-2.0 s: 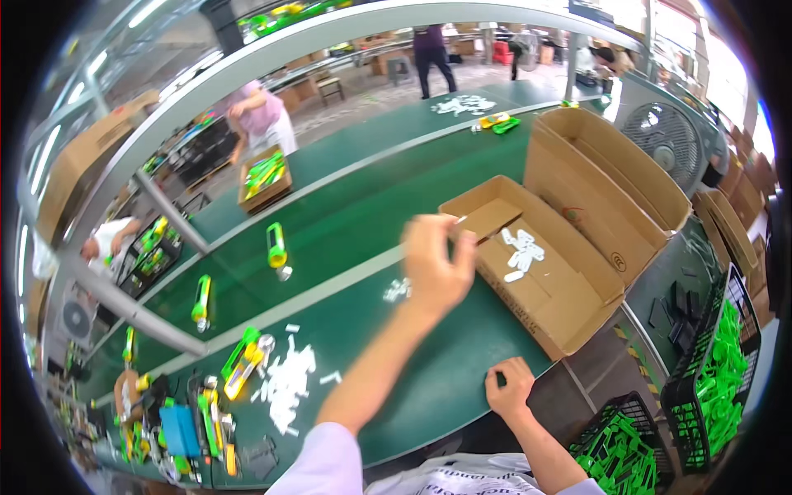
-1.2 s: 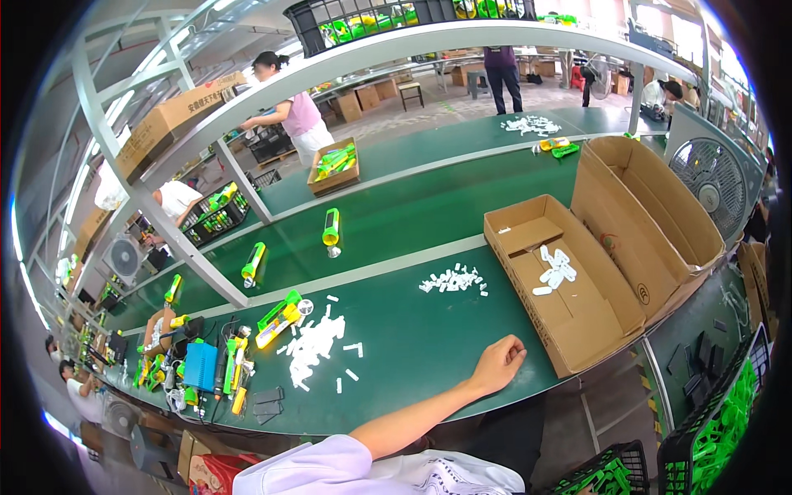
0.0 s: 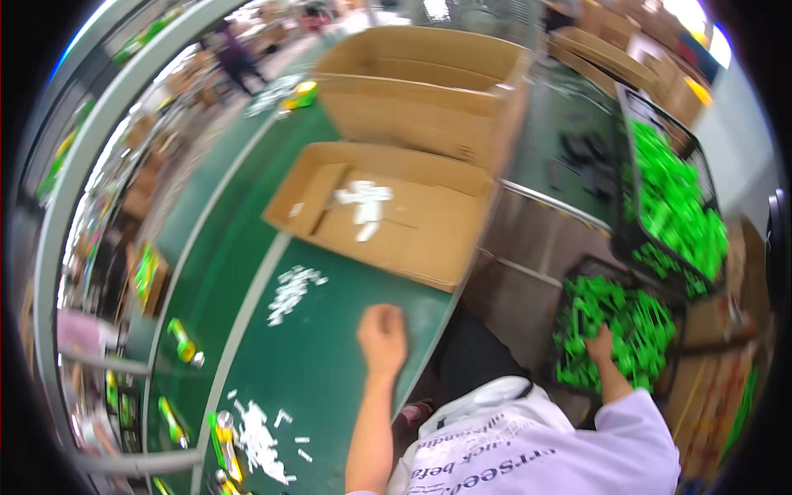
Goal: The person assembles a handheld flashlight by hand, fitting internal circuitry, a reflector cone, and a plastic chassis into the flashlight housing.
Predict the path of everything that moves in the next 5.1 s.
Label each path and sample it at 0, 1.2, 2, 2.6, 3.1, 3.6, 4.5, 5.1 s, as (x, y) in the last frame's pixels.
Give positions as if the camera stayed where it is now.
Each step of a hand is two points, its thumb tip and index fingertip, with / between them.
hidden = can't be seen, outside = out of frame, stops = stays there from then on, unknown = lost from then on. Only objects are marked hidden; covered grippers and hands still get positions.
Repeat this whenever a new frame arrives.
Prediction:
green plastic chassis frame: hidden hidden hidden (656, 229) (546, 293) (527, 298) (519, 289) (533, 237)
black rectangular panel: hidden hidden hidden hidden hidden hidden (561, 132) (548, 202)
left hand: (394, 311)/(392, 312) (390, 308)/(390, 311) (389, 310)/(389, 314) (470, 321)/(468, 321) (521, 308)/(529, 312) (512, 308)/(518, 313) (511, 298)/(513, 306) (526, 246)/(529, 252)
right hand: (588, 340)/(600, 327) (611, 339)/(610, 334) (663, 218)/(670, 220) (646, 219)/(650, 231) (560, 307)/(563, 303) (574, 177)/(574, 170) (572, 142)/(560, 131) (553, 208)/(544, 201)

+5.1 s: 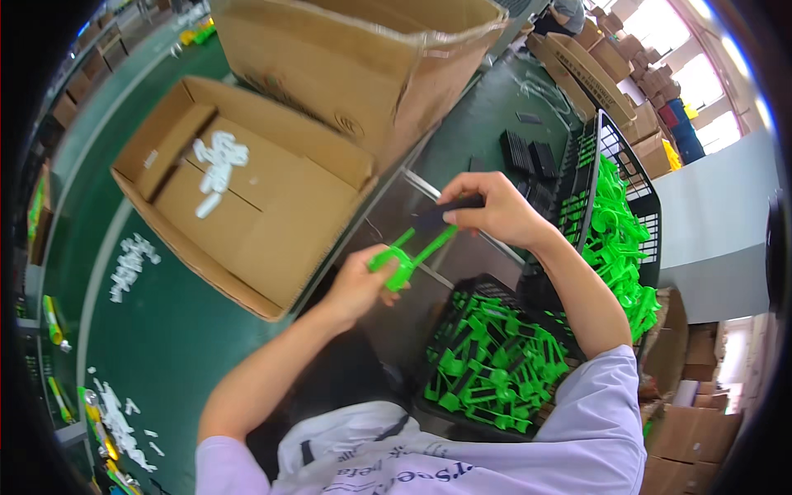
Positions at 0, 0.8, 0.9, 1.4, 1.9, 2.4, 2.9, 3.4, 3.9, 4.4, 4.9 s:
green plastic chassis frame: (415, 247) (412, 237) (417, 237) (415, 237) (410, 235) (408, 239) (409, 238) (418, 254) (416, 265) (414, 260) (495, 310)
black rectangular panel: (448, 212) (426, 226) (422, 232) (418, 235) (418, 231) (413, 236) (412, 233) (421, 252) (418, 262) (417, 256) (495, 308)
left hand: (401, 258)/(405, 265) (400, 262)/(405, 268) (401, 262)/(406, 268) (400, 261)/(405, 268) (394, 260)/(400, 269) (393, 261)/(398, 271) (388, 260)/(393, 270) (399, 269)/(387, 279) (399, 274)/(385, 288) (398, 273)/(382, 289) (408, 360)/(397, 327)
right hand: (452, 222)/(443, 208) (433, 215)/(445, 205) (431, 220)/(442, 211) (426, 225)/(439, 214) (428, 223)/(440, 215) (425, 228)/(437, 217) (433, 217)/(440, 201) (445, 242)/(470, 230) (442, 254)/(470, 240) (438, 247)/(455, 236) (491, 273)/(474, 254)

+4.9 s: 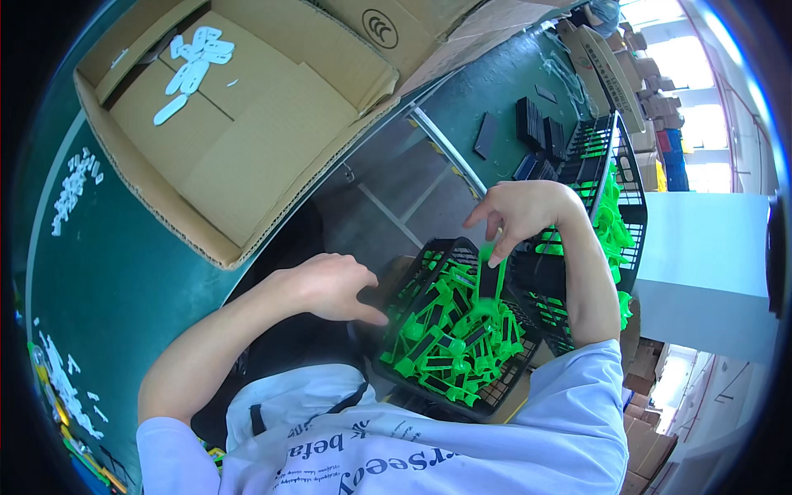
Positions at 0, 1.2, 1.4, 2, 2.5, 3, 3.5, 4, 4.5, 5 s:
green plastic chassis frame: hidden hidden (630, 199) (414, 249) (399, 233) (404, 238) stops
black rectangular panel: hidden hidden hidden hidden hidden hidden (522, 145) (499, 148) stops
left hand: (384, 323)/(371, 282) (366, 290)/(359, 269) (365, 289)/(359, 268) (415, 272)/(423, 232) (386, 231)/(389, 235) stops
right hand: (494, 241)/(475, 215) (613, 199)/(613, 195) (648, 181)/(649, 183) (423, 242)/(401, 221) (531, 157)/(534, 159) (528, 158)/(531, 153) (520, 143)/(524, 146) (497, 141)/(506, 145) (495, 140)/(507, 141) (494, 142)/(499, 128)

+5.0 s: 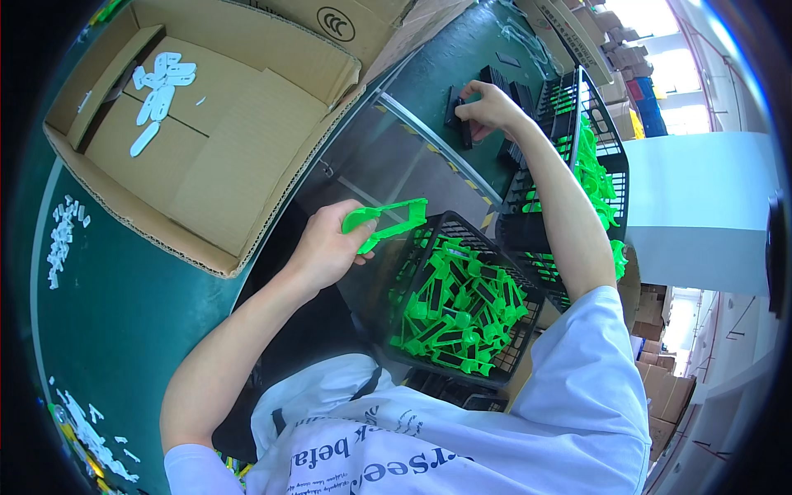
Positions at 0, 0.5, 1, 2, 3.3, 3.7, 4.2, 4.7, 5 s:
green plastic chassis frame: (385, 223) (387, 222) (387, 192) (384, 160) (385, 183) (389, 190) (386, 190) (479, 222) hidden
black rectangular panel: (464, 121) (464, 115) (454, 109) (394, 154) (392, 178) (393, 187) (390, 187) (480, 217) hidden
left hand: (373, 223)/(375, 228) (374, 223)/(376, 227) (373, 207)/(373, 213) (369, 188)/(369, 195) (355, 203)/(357, 209) (374, 204)/(355, 220) (375, 206)/(352, 224) (363, 161)/(373, 195) (379, 174)/(373, 205)
right hand: (459, 114)/(461, 99) (465, 115)/(467, 103) (460, 92)/(456, 73) (403, 144)/(416, 127) (424, 164)/(438, 150) (419, 173)/(448, 159) (418, 173)/(430, 160) (490, 199)/(466, 172) (567, 119)/(589, 110)

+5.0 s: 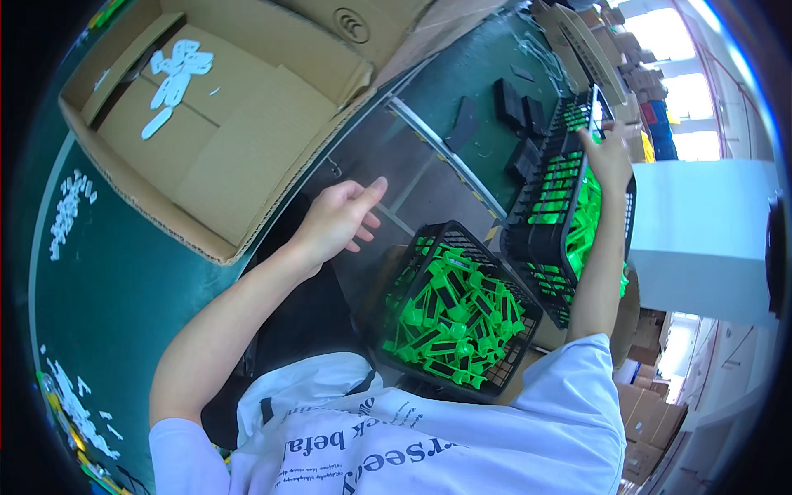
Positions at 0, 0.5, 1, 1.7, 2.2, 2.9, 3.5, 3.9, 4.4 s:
green plastic chassis frame: hidden hidden (598, 167) (603, 158) (390, 204) (386, 187) (389, 162) stops
black rectangular panel: (460, 134) (460, 134) (460, 134) (460, 134) (460, 134) (460, 111) (418, 150) (393, 153) (392, 157)
left hand: (380, 178)/(373, 209) (372, 194)/(369, 206) (368, 200)/(366, 208) (383, 206)/(382, 214) (377, 209)/(379, 217) (364, 203)/(366, 211) (375, 188)/(374, 194) (368, 188)/(368, 195) (365, 195)/(362, 194)
right hand: (573, 134)/(595, 127) (573, 162)/(587, 143) (609, 157)/(606, 153) (606, 153)/(601, 142) (409, 165)/(399, 151) (462, 106)/(472, 98) (442, 127)/(445, 115) (418, 138)/(425, 125) (419, 139)/(425, 130)

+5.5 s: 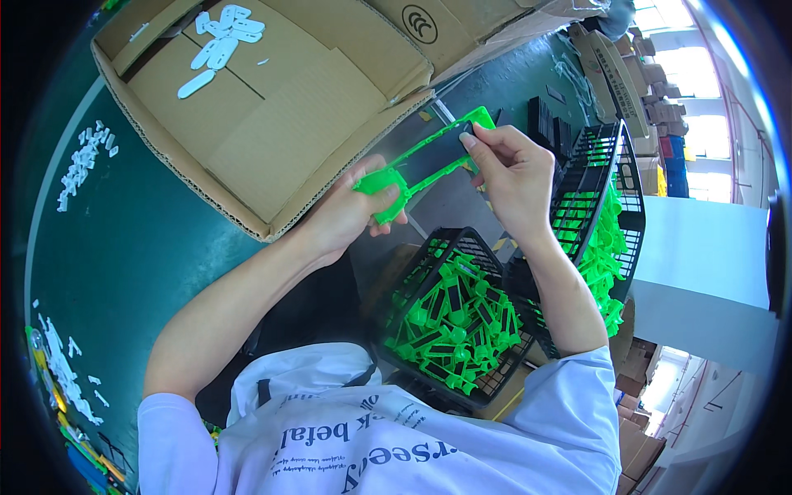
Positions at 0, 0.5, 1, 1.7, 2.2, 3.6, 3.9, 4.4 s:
green plastic chassis frame: (423, 165) (436, 181) (428, 190) (430, 184) (483, 287) hidden hidden hidden
black rectangular panel: (434, 155) (444, 181) (436, 187) (439, 182) hidden hidden hidden hidden
green plastic chassis frame: hidden hidden hidden hidden hidden (593, 98) (470, 188) (462, 212)
left hand: (403, 183)/(395, 184) (412, 196)/(398, 203) (414, 197)/(391, 210) (416, 195)/(393, 210) (405, 163)/(397, 194) (421, 190)/(427, 204) (416, 169)/(433, 185) (427, 213)/(430, 213)
right hand: (467, 140)/(471, 137) (470, 178)/(497, 171) (463, 184)/(498, 175) (467, 176)/(486, 163) (509, 207)/(512, 197) (597, 153)/(605, 152) (498, 241)/(502, 226) (488, 178)/(498, 193)

